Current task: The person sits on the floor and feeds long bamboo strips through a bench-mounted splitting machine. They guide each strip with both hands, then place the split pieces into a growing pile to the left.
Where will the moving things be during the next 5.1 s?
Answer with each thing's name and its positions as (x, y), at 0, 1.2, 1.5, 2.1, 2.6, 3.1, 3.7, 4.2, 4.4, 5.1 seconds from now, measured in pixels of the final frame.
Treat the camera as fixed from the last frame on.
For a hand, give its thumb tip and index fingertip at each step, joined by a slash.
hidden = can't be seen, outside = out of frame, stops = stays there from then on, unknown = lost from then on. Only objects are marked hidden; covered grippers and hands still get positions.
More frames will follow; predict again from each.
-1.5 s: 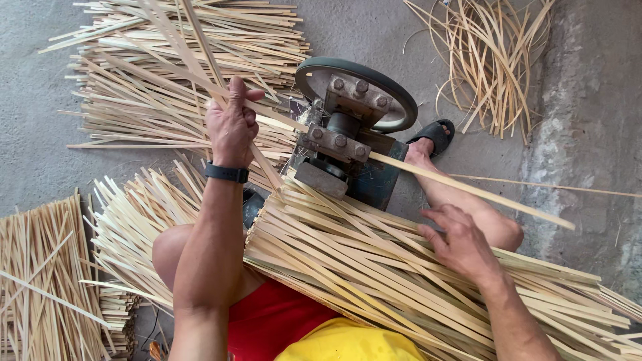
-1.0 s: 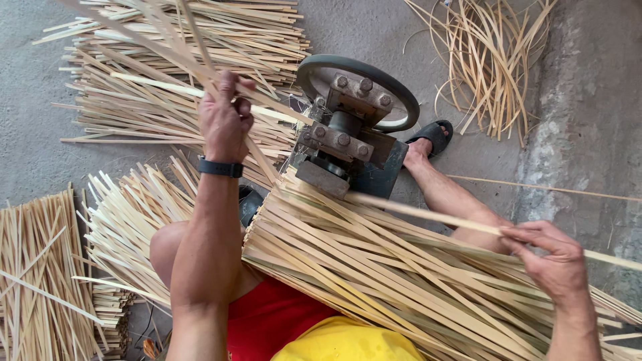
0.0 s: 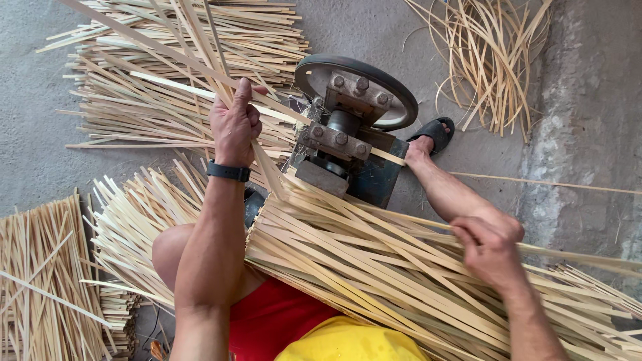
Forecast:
bunch of split bamboo strips: (223, 88) (230, 92) (207, 87) (209, 86) (210, 83) (190, 84) (211, 88) (205, 87) (227, 87) (189, 82)
long bamboo strip: (492, 244) (261, 107) (170, 62) hidden hidden hidden hidden hidden hidden hidden
long bamboo strip: hidden (482, 248) (510, 217) (402, 162) (172, 62) hidden hidden hidden hidden hidden
long bamboo strip: hidden hidden hidden hidden (509, 213) (415, 174) (186, 66) hidden hidden hidden
long bamboo strip: hidden hidden hidden hidden hidden (479, 248) (518, 221) (441, 181) (330, 135) hidden
left hand: (243, 82)/(253, 89) (250, 84)/(251, 87) (217, 75)/(229, 83) (227, 77)/(228, 81) (220, 74)/(226, 80) (199, 76)/(211, 89) (223, 73)/(229, 81) (227, 74)/(222, 80) (250, 77)/(245, 78) (201, 71)/(207, 81)
right hand: (455, 230)/(452, 227) (443, 240)/(444, 239) (520, 217)/(522, 216) (425, 239)/(427, 228) (512, 218)/(511, 210) (413, 242)/(418, 231) (525, 216)/(526, 216) (438, 218)/(440, 206) (429, 244)/(433, 235) (529, 227)/(533, 220)

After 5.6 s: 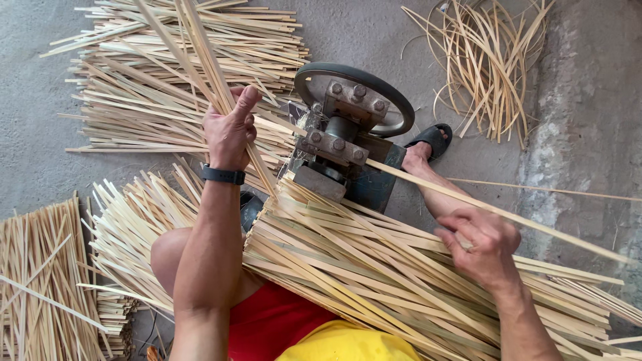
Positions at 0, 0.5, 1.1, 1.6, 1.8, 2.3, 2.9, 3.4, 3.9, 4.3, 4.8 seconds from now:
bunch of split bamboo strips: (221, 95) (227, 95) (192, 95) (202, 96) (212, 97) (227, 96) (181, 90) (221, 94) (180, 88) (211, 91) (211, 91)
long bamboo strip: (441, 189) (227, 88) hidden hidden hidden hidden hidden hidden hidden hidden hidden
long bamboo strip: hidden hidden (466, 256) (517, 223) (504, 219) (266, 108) hidden hidden hidden hidden hidden
long bamboo strip: hidden hidden hidden hidden hidden (451, 245) (503, 218) (250, 101) hidden hidden hidden
long bamboo strip: hidden hidden hidden hidden hidden hidden hidden (449, 244) (504, 222) (376, 165) (177, 70)
short bamboo strip: hidden hidden hidden hidden hidden hidden hidden hidden (489, 226) (425, 175) (428, 186)
left hand: (248, 88)/(246, 90) (243, 87)/(252, 95) (201, 82)/(212, 89) (228, 86)/(224, 87) (246, 94)/(232, 89) (249, 89)/(251, 92) (191, 80)/(203, 95) (242, 87)/(244, 92) (192, 80)/(208, 93) (236, 88)/(233, 89) (234, 88)/(232, 89)
right hand: (437, 235)/(440, 221) (449, 245)/(448, 239) (456, 256)/(455, 248) (525, 231)/(532, 225) (459, 218)/(461, 198) (441, 246)/(447, 244) (463, 215)/(470, 202) (442, 245)/(451, 242) (479, 210)/(478, 206) (466, 204)/(465, 190) (404, 195)/(405, 186)

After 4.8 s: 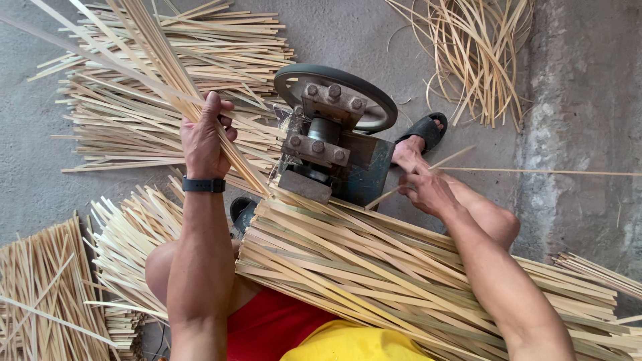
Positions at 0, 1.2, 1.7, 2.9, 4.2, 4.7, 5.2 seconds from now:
bunch of split bamboo strips: (189, 100) (200, 101) (176, 98) (169, 99) (161, 100) (186, 103) (204, 103)
long bamboo strip: hidden (264, 121) (155, 83) hidden hidden hidden hidden
long bamboo strip: hidden (438, 229) (514, 203) (161, 88) hidden hidden hidden
long bamboo strip: hidden hidden hidden hidden (509, 211) (506, 211) (358, 159)
left hand: (211, 96)/(210, 96) (226, 93)/(223, 92) (191, 89)/(200, 96) (179, 89)/(190, 97) (175, 88)/(182, 98) (205, 93)/(203, 90) (228, 97)/(220, 89)
right hand: (396, 189)/(397, 179) (417, 228)/(417, 220) (522, 214)/(530, 201) (494, 205)/(494, 194) (534, 221)/(540, 218) (521, 214)/(523, 215) (430, 232)/(430, 224)

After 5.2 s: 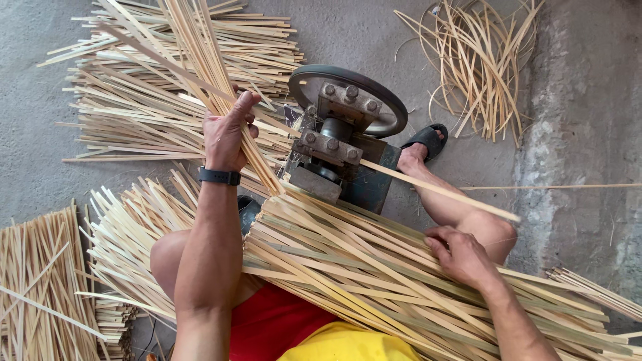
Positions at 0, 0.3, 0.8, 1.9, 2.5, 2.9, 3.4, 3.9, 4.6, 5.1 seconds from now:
bunch of split bamboo strips: (221, 98) (224, 96) (132, 105) (149, 279) hidden hidden hidden hidden hidden hidden
bunch of split bamboo strips: hidden hidden hidden hidden (398, 167) (253, 104) (192, 97) (235, 99) (207, 97) (238, 98)
long bamboo strip: (366, 162) (229, 96) hidden hidden hidden hidden hidden hidden hidden hidden
long bamboo strip: hidden hidden hidden hidden hidden (495, 236) (506, 209) (284, 119) hidden hidden
long bamboo strip: hidden hidden hidden hidden hidden hidden hidden hidden (519, 221) (314, 125)
left hand: (245, 94)/(237, 86) (249, 94)/(243, 88) (132, 85)/(138, 92) (191, 279)/(154, 295) (260, 97)/(245, 91) (259, 94)/(267, 89) (200, 88)/(216, 87) (249, 88)/(260, 95) (211, 82)/(232, 90) (254, 88)/(265, 95)
right hand: (431, 238)/(430, 231) (454, 234)/(454, 227) (454, 233)/(455, 229) (521, 212)/(525, 213) (444, 220)/(452, 212) (478, 230)/(476, 228) (444, 198)/(449, 181) (417, 244)/(422, 234) (498, 216)/(499, 205) (446, 231)/(443, 224)

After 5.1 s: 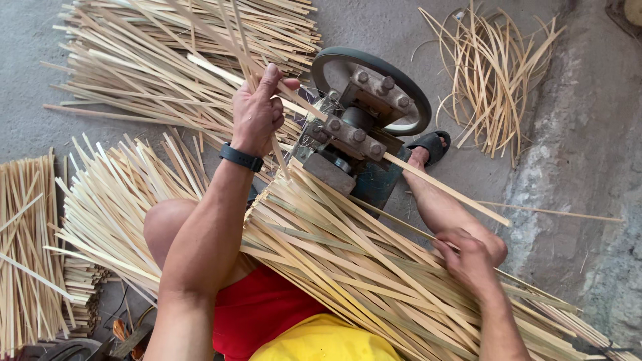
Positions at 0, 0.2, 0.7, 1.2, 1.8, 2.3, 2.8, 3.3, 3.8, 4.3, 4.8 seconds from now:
bunch of split bamboo strips: (251, 76) (252, 71) (214, 66) (251, 76) (207, 58) (249, 77) (227, 64) (236, 73) (245, 70) (211, 60) (243, 67)
long bamboo strip: (326, 118) (287, 87) hidden hidden hidden hidden hidden hidden hidden hidden hidden
long bamboo strip: (451, 245) (490, 250) (512, 241) (331, 125) hidden hidden hidden hidden hidden hidden hidden
long bamboo strip: hidden hidden hidden hidden (514, 243) (349, 138) hidden hidden hidden hidden hidden
long bamboo strip: hidden hidden hidden hidden hidden (461, 255) (508, 238) (389, 165) (244, 62) hidden hidden
long bamboo strip: hidden hidden hidden hidden hidden hidden hidden hidden (491, 245) (441, 199) (274, 91)
left hand: (269, 68)/(280, 78) (269, 62)/(281, 72) (220, 55)/(243, 65) (272, 67)/(275, 72) (209, 45)/(231, 54) (270, 66)/(270, 74) (237, 56)/(249, 66) (255, 61)/(259, 70) (258, 61)/(264, 72) (219, 54)/(233, 65) (263, 63)/(265, 68)
right hand: (437, 243)/(435, 236) (487, 253)/(489, 243) (515, 247)/(523, 240) (407, 276)/(411, 261) (498, 233)/(498, 225) (422, 239)/(423, 231) (512, 236)/(515, 236) (406, 244)/(408, 234) (491, 251)/(492, 238) (434, 228)/(441, 210) (433, 282)/(436, 274)

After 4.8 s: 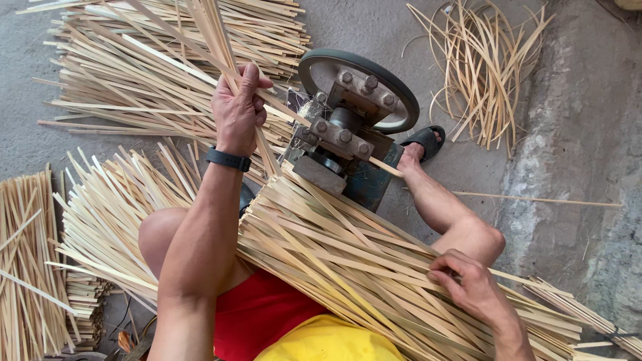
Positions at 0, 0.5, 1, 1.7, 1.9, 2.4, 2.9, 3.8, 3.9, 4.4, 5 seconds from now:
bunch of split bamboo strips: (231, 72) (178, 69) (234, 75) (182, 62) (195, 69) (232, 77) (177, 65) (223, 75) (208, 71) (212, 76) (207, 69)
long bamboo strip: hidden (503, 230) (336, 133) hidden hidden hidden hidden hidden hidden hidden hidden
long bamboo strip: hidden hidden hidden (513, 234) (497, 222) (275, 101) hidden hidden hidden hidden hidden
long bamboo strip: hidden hidden hidden hidden hidden (469, 259) (500, 231) (211, 54) (205, 55) hidden hidden
long bamboo strip: hidden hidden hidden hidden hidden hidden hidden (510, 236) (511, 232) (377, 159) (193, 56)
left hand: (250, 68)/(252, 72) (184, 57)/(199, 64) (259, 71)/(261, 72) (189, 54)/(206, 59) (211, 58)/(217, 69) (252, 69)/(252, 72) (176, 52)/(196, 58) (242, 63)/(247, 70) (227, 58)/(230, 64) (233, 64)/(228, 65) (223, 59)/(228, 64)
right hand: (433, 276)/(436, 267) (508, 237)/(509, 228) (412, 241)/(414, 232) (520, 241)/(520, 235) (471, 224)/(471, 210) (439, 258)/(440, 250) (493, 228)/(495, 223) (514, 245)/(521, 234) (512, 238)/(520, 228) (413, 242)/(415, 226) (523, 244)/(527, 243)

